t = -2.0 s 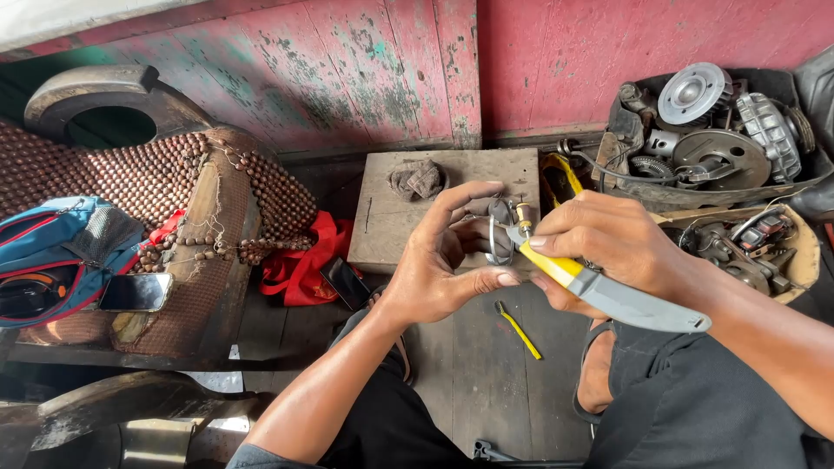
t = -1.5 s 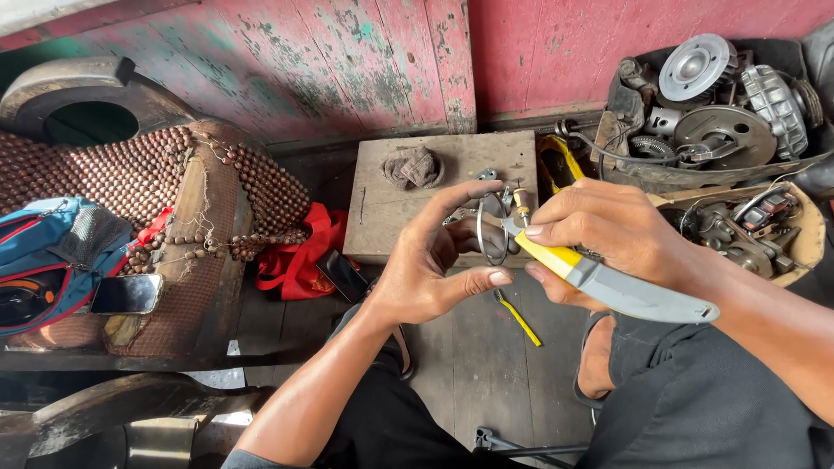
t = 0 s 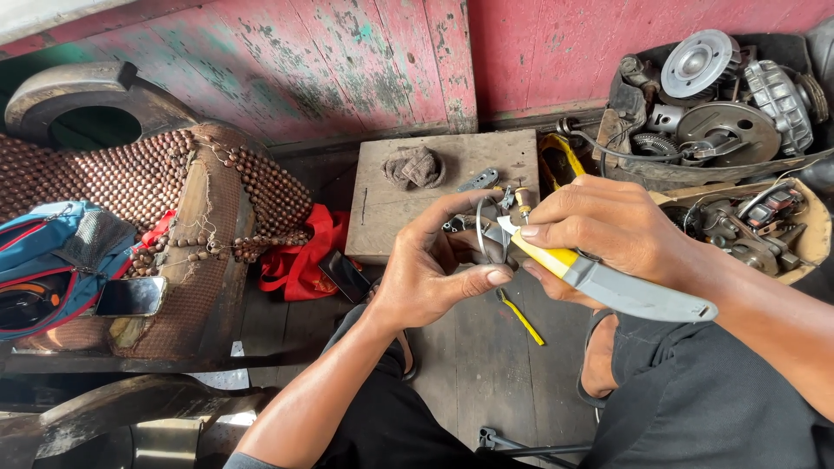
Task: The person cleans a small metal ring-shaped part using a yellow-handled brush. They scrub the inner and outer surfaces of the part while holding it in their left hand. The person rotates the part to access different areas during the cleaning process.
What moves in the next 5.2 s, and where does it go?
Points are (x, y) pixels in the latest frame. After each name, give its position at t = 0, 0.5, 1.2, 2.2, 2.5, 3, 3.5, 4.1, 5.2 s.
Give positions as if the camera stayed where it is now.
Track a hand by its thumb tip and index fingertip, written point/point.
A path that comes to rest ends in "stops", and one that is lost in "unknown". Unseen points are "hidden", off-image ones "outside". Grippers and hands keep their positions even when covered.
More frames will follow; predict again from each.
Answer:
thin metal ring: (489, 232) (488, 230) (492, 231) (491, 240) (490, 247) (490, 245) (475, 233) (483, 216) (495, 240)
yellow and grey utility knife: (605, 281) (606, 282) (605, 279) (601, 288) (620, 280) (599, 288) (611, 272) (578, 267) (636, 244)
left hand: (506, 276)/(491, 191) (501, 273)/(490, 193) (503, 271)/(497, 214) (497, 272)/(504, 230) (490, 268)/(510, 245) (484, 258)/(505, 243) (459, 236)/(484, 192) (464, 257)/(465, 188) (513, 277)/(490, 198)
right hand: (529, 258)/(528, 248) (530, 255)/(526, 244) (527, 256)/(526, 236) (524, 268)/(525, 248) (540, 253)/(545, 233) (521, 265)/(520, 246) (532, 251)/(538, 225) (524, 244)/(504, 232) (554, 241)/(551, 209)

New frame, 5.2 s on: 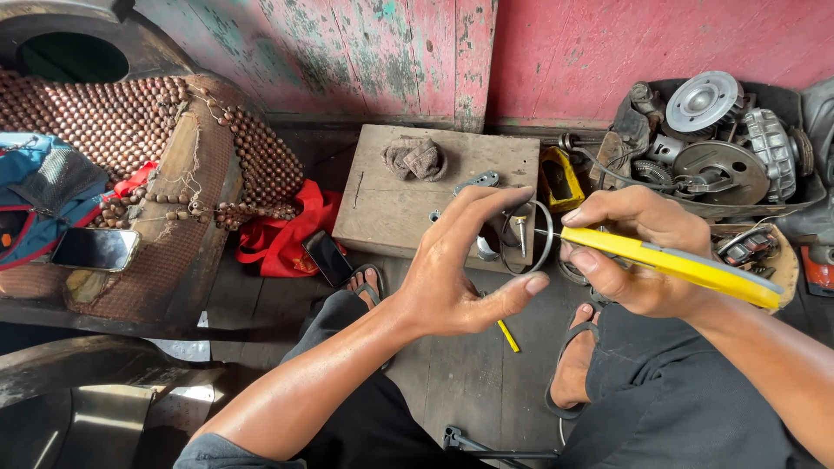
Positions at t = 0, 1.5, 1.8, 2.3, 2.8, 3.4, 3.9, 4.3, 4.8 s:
thin metal ring: (526, 237) (522, 252) (519, 252) stops
yellow and grey utility knife: (662, 261) (642, 312) (649, 309) (636, 323) (632, 324) (637, 329) (610, 342) stops
left hand: (540, 277)/(527, 193) (489, 291)/(543, 223) (488, 289)/(541, 224) (486, 283)/(541, 223) (488, 288)/(542, 223) (487, 286)/(535, 214) (484, 285)/(533, 211) (488, 290)/(535, 216) (490, 289)/(536, 217)
right hand: (578, 248)/(578, 215) (551, 260)/(565, 256) (555, 253)/(570, 249) (551, 268)/(566, 257) (548, 273)/(567, 263) (559, 286)/(568, 271) (534, 308)/(552, 278) (534, 306)/(547, 278) (536, 300)/(548, 278)

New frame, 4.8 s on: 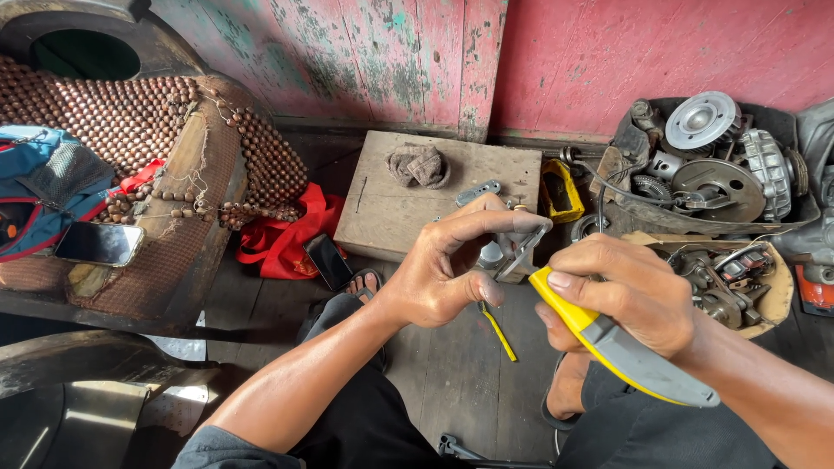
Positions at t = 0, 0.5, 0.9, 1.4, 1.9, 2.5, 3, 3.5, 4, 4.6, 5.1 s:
thin metal ring: (520, 251) (519, 252) (520, 253) (518, 253) (522, 258) (522, 257) (520, 253) (521, 254) (509, 234) (509, 222) (518, 223)
yellow and grey utility knife: (611, 343) (606, 347) (601, 347) (617, 339) (638, 317) (638, 316) (635, 321) (637, 323) (662, 298) (667, 300) (678, 279)
left hand: (495, 290)/(540, 223) (491, 288)/(539, 223) (491, 288)/(539, 223) (487, 289)/(539, 224) (490, 290)/(541, 225) (494, 288)/(542, 228) (486, 285)/(543, 229) (487, 288)/(545, 228) (487, 260)/(531, 205) (503, 270)/(528, 174) (521, 264)/(529, 179)
right hand: (537, 304)/(551, 282) (535, 312)/(551, 284) (533, 307)/(547, 286) (546, 294)/(561, 275) (579, 289)/(580, 266) (572, 282)/(571, 265) (576, 283)/(573, 266) (576, 282)/(576, 269) (604, 263)/(602, 249) (595, 263)/(618, 237) (606, 235)/(623, 218)

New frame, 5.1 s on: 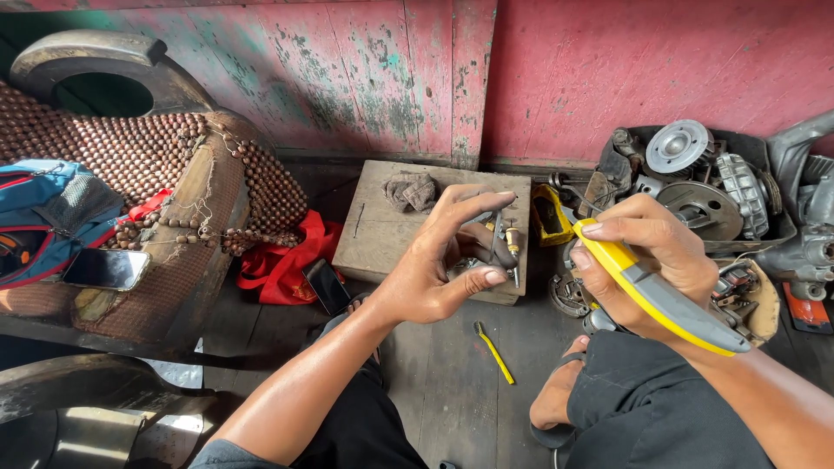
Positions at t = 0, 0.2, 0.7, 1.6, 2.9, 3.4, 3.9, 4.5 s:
yellow and grey utility knife: (644, 287) (650, 278) (641, 274) (628, 278) (658, 253) (649, 260) (650, 255) (629, 253)
left hand: (502, 275)/(507, 199) (502, 265)/(505, 196) (468, 237)/(497, 184) (496, 278)/(499, 199) (501, 272)/(506, 191) (509, 281)/(506, 193) (503, 270)/(516, 181) (458, 224)/(515, 209)
right hand: (579, 249)/(592, 232) (589, 237)/(599, 225) (578, 238)/(589, 222) (562, 238)/(575, 223) (585, 233)/(590, 213) (566, 244)/(572, 223) (575, 238)/(575, 230) (559, 239)/(561, 231)

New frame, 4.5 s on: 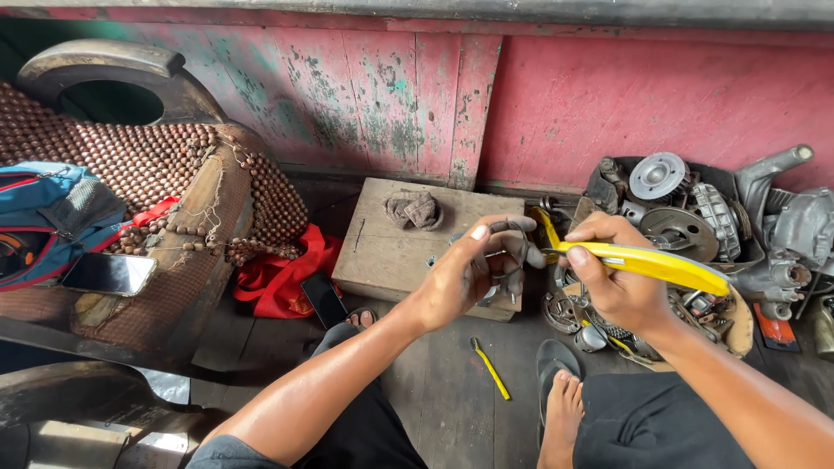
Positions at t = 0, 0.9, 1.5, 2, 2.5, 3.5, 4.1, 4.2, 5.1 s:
thin metal ring: (507, 249) (539, 267) (518, 260) (511, 267) (520, 260) (543, 243) (551, 252) (550, 249) (517, 243)
yellow and grey utility knife: (639, 262) (677, 285) (689, 282) (668, 268) (672, 253) (674, 258) (676, 261) (679, 263) (650, 266)
left hand: (484, 232)/(534, 220) (499, 227)/(537, 279) (501, 228)/(547, 231) (493, 226)/(536, 251) (579, 236)/(564, 264) (545, 240)/(563, 210) (554, 256)/(572, 221) (549, 247)/(568, 212) (530, 267)/(532, 211)
right hand: (573, 248)/(574, 241) (598, 265)/(599, 249) (614, 260)/(613, 245) (591, 241)/(593, 236) (602, 234)/(603, 219) (612, 234)/(605, 224) (612, 240)/(603, 227) (615, 241)/(606, 227) (589, 248)/(583, 233)

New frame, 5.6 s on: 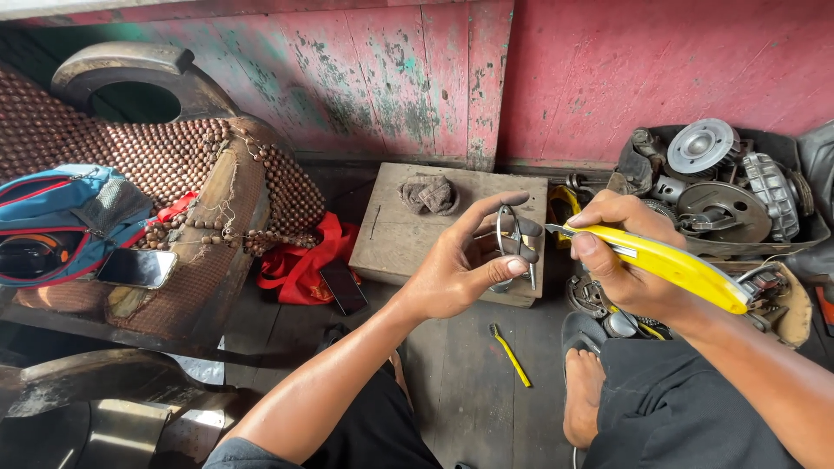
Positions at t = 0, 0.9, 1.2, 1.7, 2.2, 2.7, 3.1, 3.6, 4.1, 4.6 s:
thin metal ring: (508, 233) (517, 243) (514, 240) (515, 237) (502, 235) (519, 237) (534, 239) (531, 240) (526, 239) (518, 238)
yellow and grey utility knife: (652, 257) (652, 289) (656, 288) (630, 271) (622, 269) (619, 272) (629, 281) (629, 274) (615, 284) (614, 289)
left hand: (523, 267)/(524, 196) (533, 277)/(535, 202) (528, 275)/(529, 206) (526, 266)/(529, 198) (514, 263)/(515, 199) (526, 264)/(539, 204) (539, 267)/(552, 208) (534, 266)/(544, 204) (514, 259)/(534, 208) (504, 254)/(517, 194)
right hand: (583, 236)/(579, 221) (584, 261)/(580, 247) (588, 262)/(586, 247) (564, 246)/(565, 227) (554, 243)/(551, 228) (554, 266)/(553, 243) (558, 265)/(556, 243) (559, 259)/(558, 242) (550, 267)/(550, 244) (550, 260)/(552, 239)

